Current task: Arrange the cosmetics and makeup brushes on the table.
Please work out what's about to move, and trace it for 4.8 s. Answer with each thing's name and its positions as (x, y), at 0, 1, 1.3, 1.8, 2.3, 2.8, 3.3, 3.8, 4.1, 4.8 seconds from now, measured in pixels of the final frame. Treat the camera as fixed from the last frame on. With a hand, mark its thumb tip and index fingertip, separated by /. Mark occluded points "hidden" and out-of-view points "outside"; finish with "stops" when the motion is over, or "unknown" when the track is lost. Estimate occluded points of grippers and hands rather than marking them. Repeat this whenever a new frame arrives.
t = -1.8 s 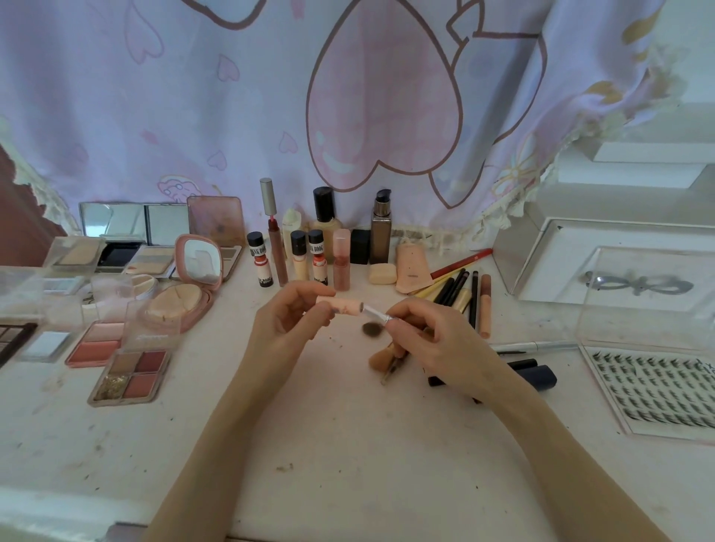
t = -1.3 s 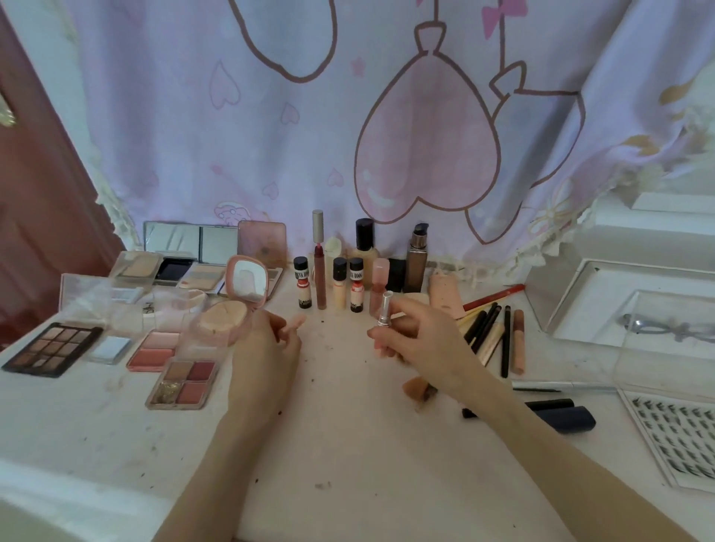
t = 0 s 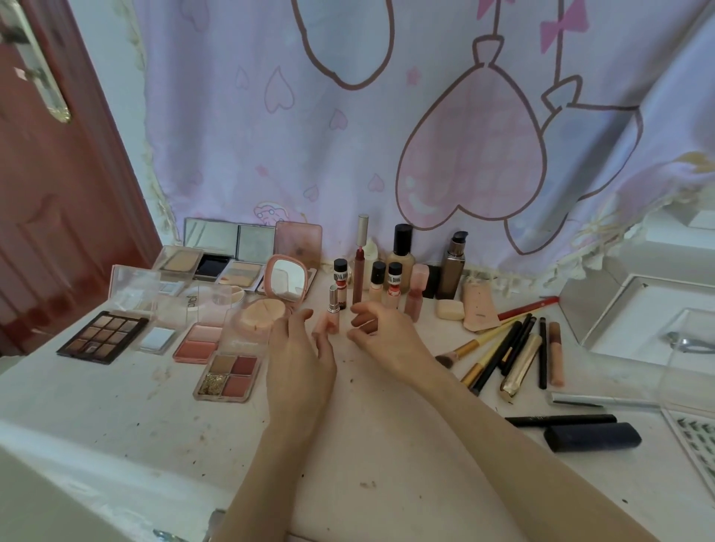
peach lip gloss tube: (555, 353) (557, 344) (557, 317) (556, 339) (545, 332) (542, 334) (537, 332) (517, 328) (512, 329) (462, 283)
left hand: (322, 325)/(308, 304) (502, 328)/(509, 305) (503, 320)/(496, 276) (535, 314)/(545, 314) (511, 312)/(519, 285) (514, 316)/(527, 296) (501, 302)/(514, 293) (476, 288)/(495, 273) (478, 281)/(484, 262) (403, 364)/(401, 337)
right hand: (346, 325)/(348, 299) (556, 346)/(560, 338) (561, 318)/(554, 328) (551, 326)/(537, 362) (547, 326)/(518, 363) (539, 328)/(520, 368) (532, 332)/(514, 365) (501, 352)/(494, 346) (505, 353)/(483, 356) (448, 300)/(443, 307)

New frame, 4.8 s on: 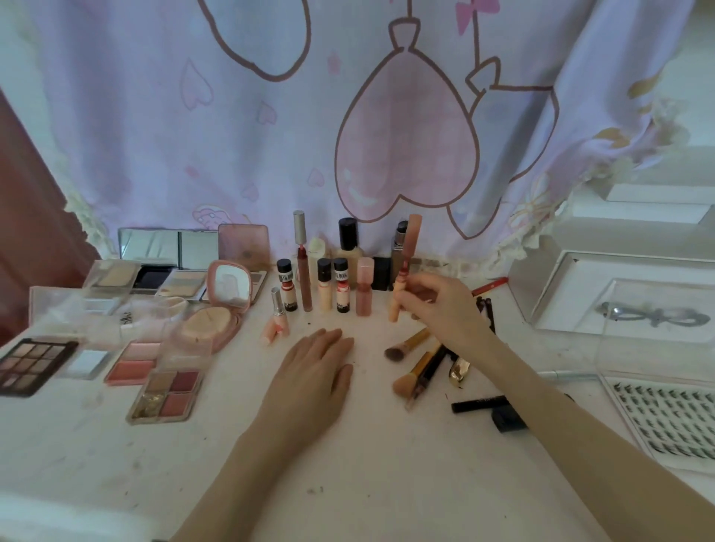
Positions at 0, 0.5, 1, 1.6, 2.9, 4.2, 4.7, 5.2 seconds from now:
peach lip gloss tube: (402, 275) (383, 275) stops
dark purple lipstick with pale tip: (507, 419) (507, 419) (507, 419) (507, 419) (394, 316) (381, 333) (320, 324) (315, 322)
dark navy lipstick cap: (565, 404) (565, 404) (565, 404) (565, 404) (426, 335) (419, 329) (348, 318) (333, 322)
left hand: (352, 362)/(354, 333) (350, 355)/(357, 325) (349, 354)/(356, 323) (361, 360)/(371, 345) (405, 308)/(408, 292) (377, 350)/(386, 324) (322, 331)/(317, 325) (315, 332)/(306, 329)
right hand: (395, 292)/(391, 300) (380, 286)/(376, 285) (381, 291)/(379, 290) (506, 335)/(492, 334) (393, 328)/(396, 325) (400, 333)/(399, 301) (339, 324)/(336, 304) (330, 331)/(319, 314)

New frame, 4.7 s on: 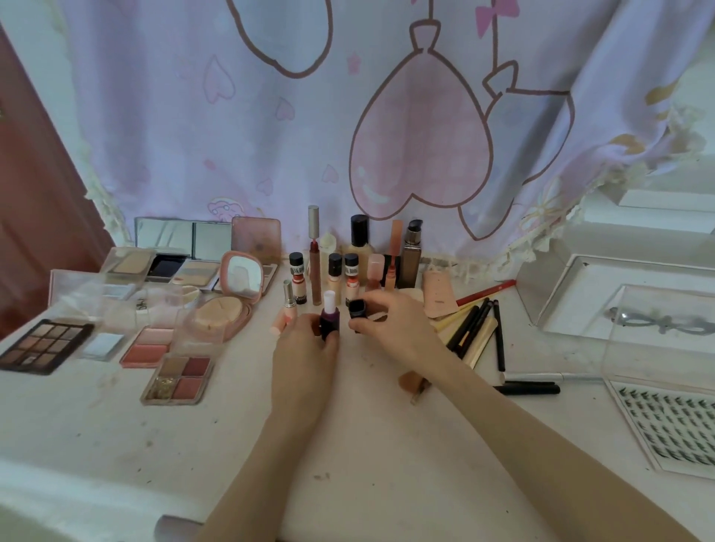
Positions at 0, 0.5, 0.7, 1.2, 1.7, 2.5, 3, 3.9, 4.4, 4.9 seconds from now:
dark navy lipstick cap: (357, 312) (342, 315) (341, 317) (338, 323) stops
gold mascara tube: (480, 341) (480, 341) (480, 341) (480, 341) (480, 341) (480, 341) (499, 321) (493, 334) (491, 341) (498, 346)
left hand: (331, 324)/(327, 319) (325, 325)/(315, 322) (325, 324)/(313, 317) (316, 325)/(314, 315) (339, 316)/(338, 305) (488, 343)/(464, 335) (479, 330)/(478, 319) (508, 350)/(478, 331) (500, 347)/(481, 348) (507, 352)/(483, 365)
right hand: (348, 317)/(346, 298) (339, 325)/(328, 308) (336, 320)/(341, 303) (340, 314)/(342, 311) (390, 312)/(385, 305) (492, 327)/(480, 319) (531, 297)/(502, 314) (515, 311)/(501, 326) (506, 311)/(502, 324) (509, 310)/(516, 332)

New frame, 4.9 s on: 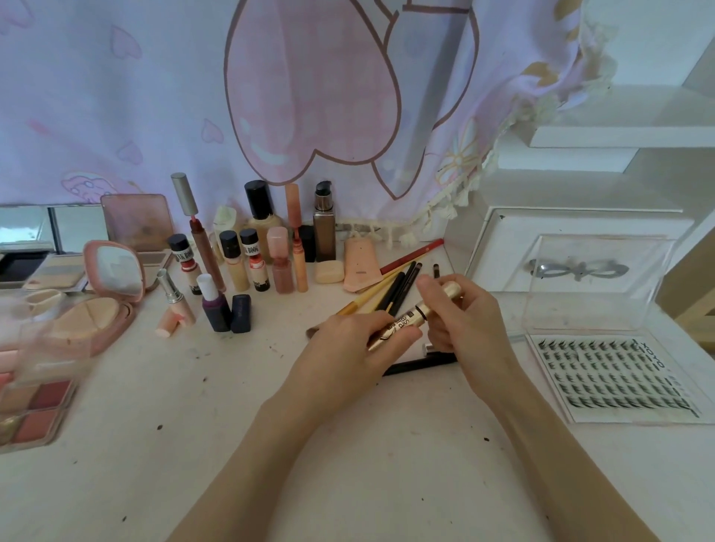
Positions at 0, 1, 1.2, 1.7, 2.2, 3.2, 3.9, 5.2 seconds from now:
gold mascara tube: (411, 318) (410, 312) (384, 315) (200, 376) (126, 421) (85, 423) stops
silver mascara tube: (432, 348) (432, 348) (432, 348) (432, 348) (432, 348) (432, 348) (432, 348) (428, 288)
left hand: (419, 325)/(399, 340) (411, 320)/(408, 320) (382, 320)/(383, 307) (199, 391)/(195, 382) (127, 433)/(126, 423) (105, 423)/(71, 405) (399, 376)/(396, 341) (414, 291)/(404, 289)
right hand: (421, 278)/(429, 300) (434, 273)/(427, 279) (413, 273)/(404, 275) (224, 317)/(232, 306) (222, 345)/(228, 327) (211, 395)/(236, 338) (468, 338)/(450, 324) (448, 259)/(446, 284)

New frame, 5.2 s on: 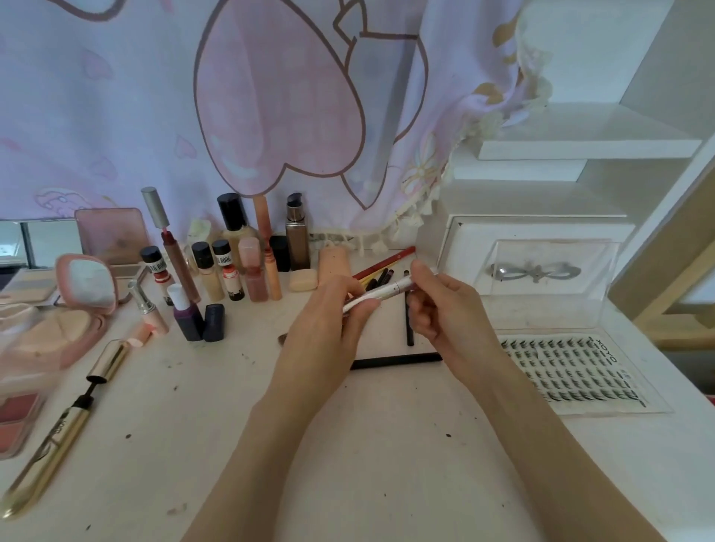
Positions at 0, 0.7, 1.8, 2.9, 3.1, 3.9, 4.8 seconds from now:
silver mascara tube: (385, 292) (403, 305) (382, 309) (120, 419) (116, 421) (114, 373) (104, 426)
black eyeliner pen: (399, 360) (399, 360) (399, 360) hidden hidden hidden (381, 340)
left hand: (376, 295)/(369, 294) (399, 314)/(392, 316) (376, 313)/(373, 304) (122, 417)/(115, 422) (122, 416)/(113, 422) (160, 404)/(148, 385) (358, 318)/(365, 311)
right hand: (410, 264)/(409, 288) (424, 282)/(419, 291) (418, 286)/(419, 266) (192, 429)/(193, 374) (188, 440)/(193, 376) (221, 398)/(209, 375) (379, 340)/(384, 344)

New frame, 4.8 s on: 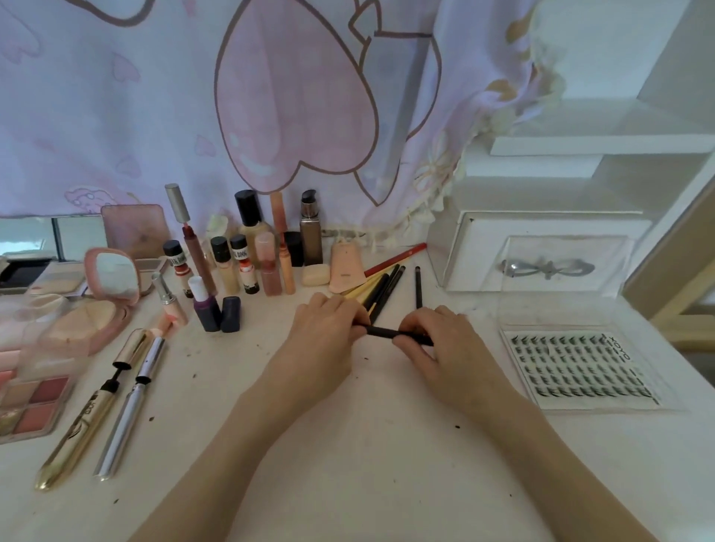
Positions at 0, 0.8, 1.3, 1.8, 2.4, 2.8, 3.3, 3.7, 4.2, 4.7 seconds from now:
black eyeliner pen: (391, 333) (374, 317) (405, 331) (397, 346) (491, 374) (483, 375) (483, 370) (484, 388) stops
short black eyeliner cap: hidden hidden (389, 307) (363, 332) (433, 359) (451, 355) (466, 361) (456, 363) stops
thin black makeup pencil: (419, 291) (419, 291) (419, 291) (419, 291) (419, 291) (419, 291) (419, 291) (418, 303) (420, 293) (391, 295)
slim black pencil cap: hidden hidden hidden hidden hidden hidden hidden (420, 331) (425, 324) (338, 303)
left hand: (369, 311)/(375, 305) (372, 317)/(369, 305) (363, 306)/(376, 280) (372, 324)/(379, 318) (452, 346)/(438, 353) (464, 356)/(464, 344) (473, 370)/(485, 345) (381, 309)/(391, 298) (338, 295)/(344, 278) (361, 305)/(362, 298)
right hand: (389, 333)/(394, 337) (389, 329)/(386, 318) (396, 323)/(382, 331) (373, 344)/(356, 340) (463, 328)/(472, 327) (465, 330)/(468, 314) (478, 345)/(469, 325) (418, 298)/(424, 299) (413, 292)/(425, 305) (387, 284)/(380, 291)

